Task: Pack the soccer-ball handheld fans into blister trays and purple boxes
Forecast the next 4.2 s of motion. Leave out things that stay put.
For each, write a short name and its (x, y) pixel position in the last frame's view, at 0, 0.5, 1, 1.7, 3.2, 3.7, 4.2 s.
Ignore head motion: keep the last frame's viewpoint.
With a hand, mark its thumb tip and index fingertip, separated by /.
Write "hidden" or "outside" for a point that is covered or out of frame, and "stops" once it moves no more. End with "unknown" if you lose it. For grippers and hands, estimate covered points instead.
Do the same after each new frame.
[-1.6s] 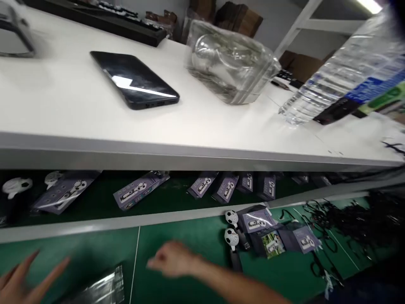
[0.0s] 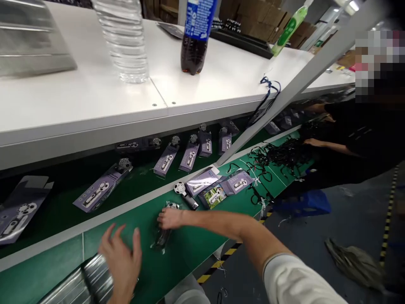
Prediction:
soccer-ball handheld fan: (166, 225) (239, 197) (199, 182) (153, 164) (153, 164) hidden hidden
clear blister tray: (164, 230) (236, 197) (201, 183) (153, 166) (153, 166) hidden hidden
purple fan box: (202, 181) (212, 178) (175, 196) (148, 172) stops
soccer-ball handheld fan: (185, 195) (185, 195) (185, 195) (185, 195) (184, 199) (136, 171) hidden
clear blister tray: hidden hidden hidden (115, 278) (184, 202) (137, 173) hidden
purple fan box: (22, 213) (22, 213) (22, 213) (22, 213) (102, 182) (126, 204) hidden
stack of clear blister trays: (82, 285) (82, 285) (82, 285) outside (88, 286) stops
left hand: (141, 227)/(133, 219) (209, 185)/(205, 177) (167, 209)/(166, 185) (88, 268)/(84, 255) (107, 189)/(87, 184) (107, 219)/(97, 201) (89, 228)/(82, 221)
right hand: (169, 227)/(163, 223) (238, 211)/(236, 203) (205, 178)/(199, 173) (117, 281)/(116, 282) (184, 195)/(180, 199) (150, 173)/(148, 167) (125, 250)/(132, 246)

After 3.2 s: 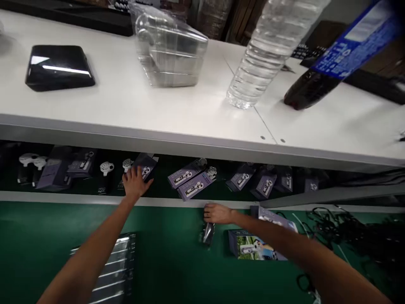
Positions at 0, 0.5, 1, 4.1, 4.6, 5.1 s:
soccer-ball handheld fan: (209, 228) (178, 177) hidden hidden hidden hidden
clear blister tray: (208, 231) (178, 179) hidden hidden hidden hidden
purple fan box: (143, 170) (150, 195) hidden hidden hidden hidden
purple fan box: (54, 170) (54, 170) (54, 170) (109, 175) (120, 206) (147, 177)
left hand: (149, 181)/(138, 170) (141, 209)/(140, 189) (126, 209)/(123, 199) (125, 179)/(109, 177) (118, 198)/(121, 192) (138, 204)/(142, 205)
right hand: (210, 224)/(205, 226) (190, 185)/(190, 178) (143, 250)/(148, 249) unknown

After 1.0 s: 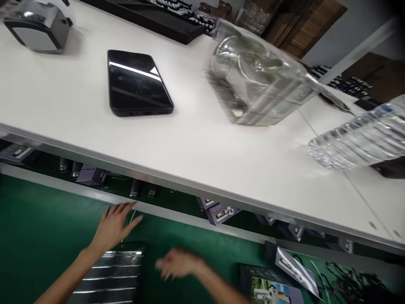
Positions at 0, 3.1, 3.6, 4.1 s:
purple fan box: (91, 176) (133, 178) (139, 214) (167, 185)
left hand: (144, 218)/(140, 203) (146, 184)/(130, 177) (139, 206)/(140, 196) (155, 214)/(157, 215)

